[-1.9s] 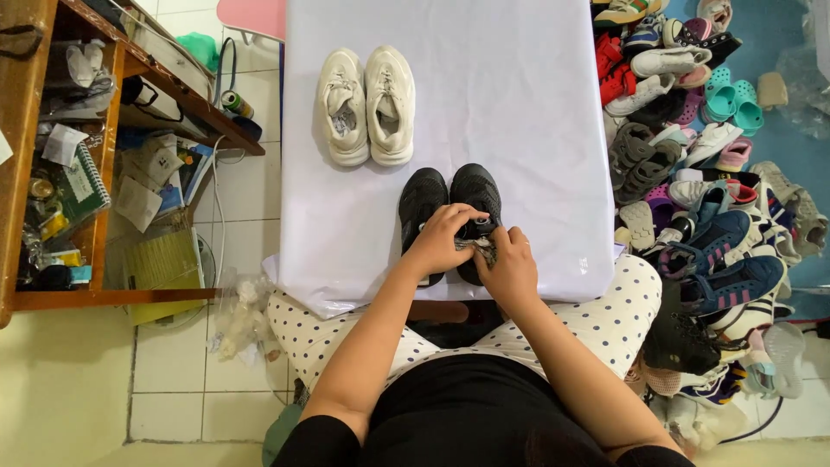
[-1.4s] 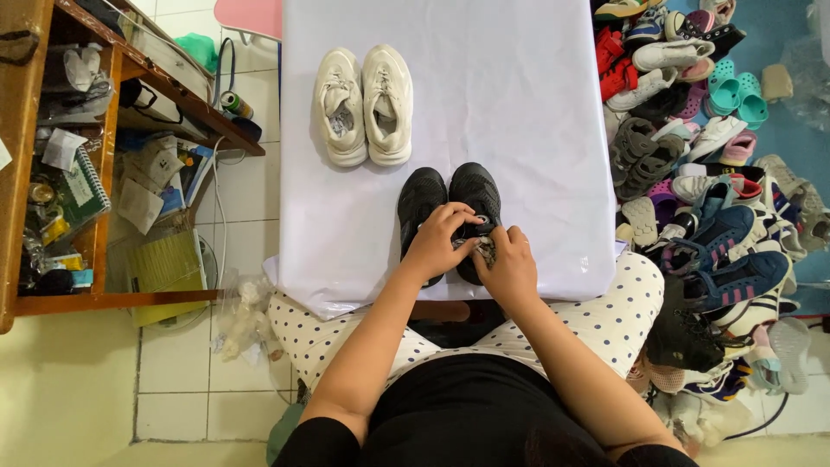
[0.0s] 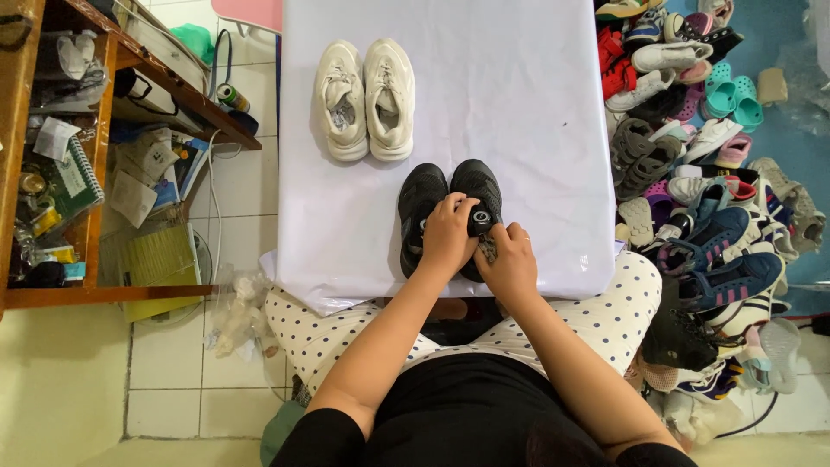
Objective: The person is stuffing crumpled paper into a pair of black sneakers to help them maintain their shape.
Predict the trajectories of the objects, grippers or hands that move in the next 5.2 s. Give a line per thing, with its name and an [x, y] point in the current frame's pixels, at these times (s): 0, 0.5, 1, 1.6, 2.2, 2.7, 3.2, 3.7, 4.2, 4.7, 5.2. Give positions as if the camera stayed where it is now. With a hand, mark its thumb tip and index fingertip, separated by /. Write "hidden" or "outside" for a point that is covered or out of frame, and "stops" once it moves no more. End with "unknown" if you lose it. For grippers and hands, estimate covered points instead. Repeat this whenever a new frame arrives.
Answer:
left hand: [465, 223]/[476, 203] [474, 238]/[484, 200] [464, 259]/[490, 215] [467, 240]/[486, 208] [459, 234]/[483, 200] [465, 235]/[483, 201] [464, 228]/[483, 201] [465, 227]/[484, 202] [466, 220]/[486, 200] [465, 226]/[483, 197] [465, 227]/[484, 199]

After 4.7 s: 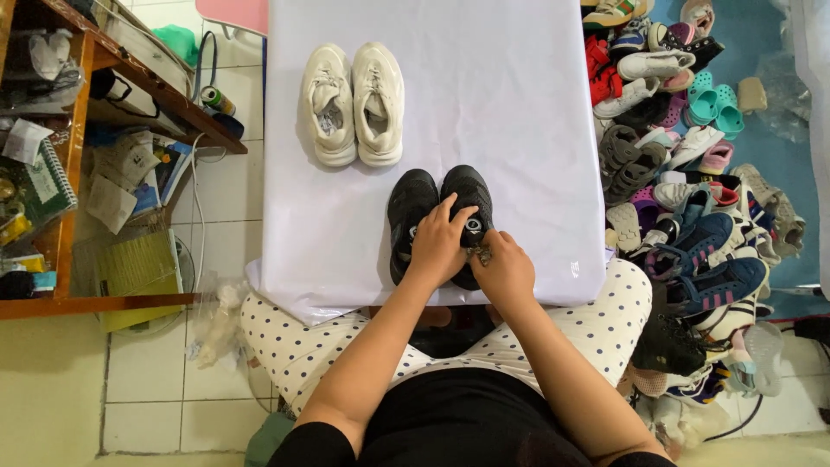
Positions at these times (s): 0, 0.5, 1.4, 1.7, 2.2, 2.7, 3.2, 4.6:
left hand: [456, 238]/[474, 209] [456, 239]/[475, 211] [470, 247]/[481, 223] [470, 247]/[480, 223] [466, 244]/[479, 221] [459, 239]/[475, 222] stops

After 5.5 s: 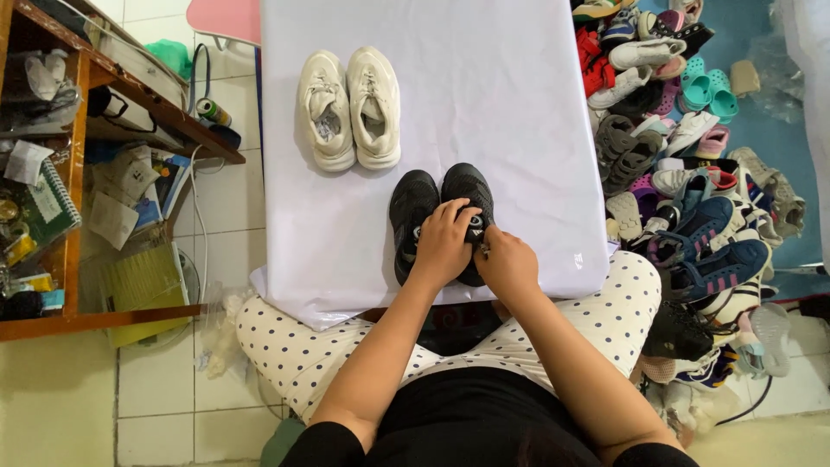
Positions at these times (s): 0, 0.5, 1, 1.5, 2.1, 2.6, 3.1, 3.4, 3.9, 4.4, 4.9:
right hand: [483, 253]/[490, 250] [478, 270]/[482, 257] [479, 271]/[484, 254] [470, 261]/[480, 259] [466, 266]/[479, 261] [468, 281]/[474, 244] [482, 264]/[489, 256] [483, 259]/[489, 250] [480, 254]/[482, 253] [473, 249]/[479, 248] [483, 258]/[486, 252]

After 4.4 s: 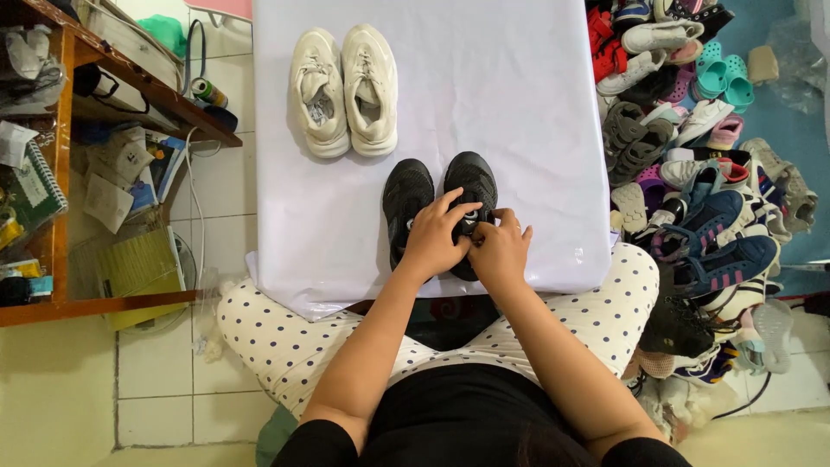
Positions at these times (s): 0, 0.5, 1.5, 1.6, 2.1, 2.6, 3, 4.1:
left hand: [460, 238]/[482, 206] [460, 240]/[480, 208] [463, 245]/[482, 200] [462, 247]/[481, 200] [462, 248]/[479, 197] [465, 241]/[480, 180] [461, 232]/[481, 182] [484, 243]/[484, 186]
right hand: [470, 242]/[476, 241] [479, 253]/[482, 246] [461, 270]/[478, 254] [462, 269]/[479, 253] [456, 269]/[497, 233] [455, 267]/[507, 215] stops

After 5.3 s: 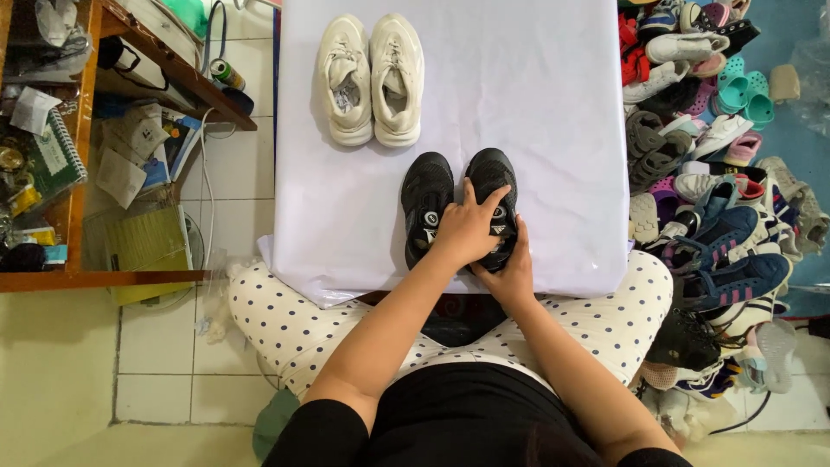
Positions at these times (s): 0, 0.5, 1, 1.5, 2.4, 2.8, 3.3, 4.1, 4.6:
left hand: [495, 236]/[505, 186] [491, 228]/[493, 171] [495, 227]/[495, 173] [497, 227]/[497, 173] [491, 229]/[496, 172] [490, 227]/[496, 170] [499, 236]/[500, 174] [492, 244]/[501, 181] [531, 267]/[521, 270]

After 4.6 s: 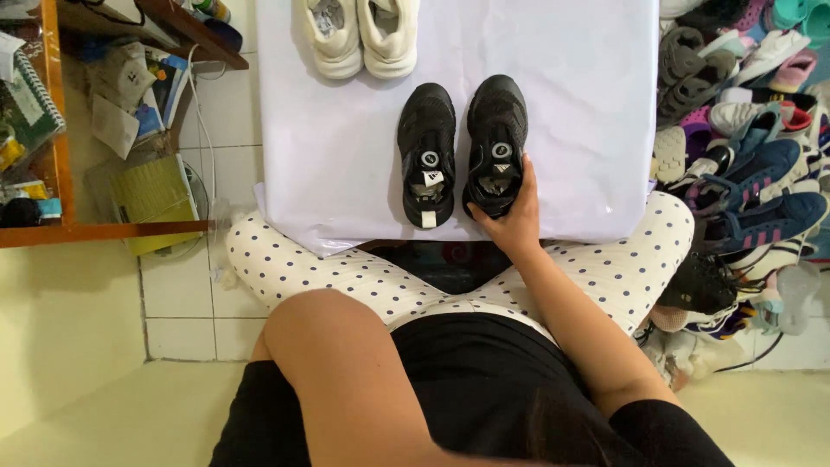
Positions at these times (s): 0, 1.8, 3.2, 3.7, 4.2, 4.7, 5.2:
left hand: [532, 218]/[521, 221] [475, 173]/[473, 137] [480, 190]/[511, 127] [476, 181]/[497, 123] [477, 177]/[495, 113] [481, 177]/[505, 113] [482, 163]/[501, 103]
right hand: [471, 206]/[529, 155] [474, 209]/[527, 158] [507, 180]/[521, 120] [504, 180]/[509, 118] [507, 181]/[511, 113] [505, 179]/[512, 116] [505, 168]/[511, 107]

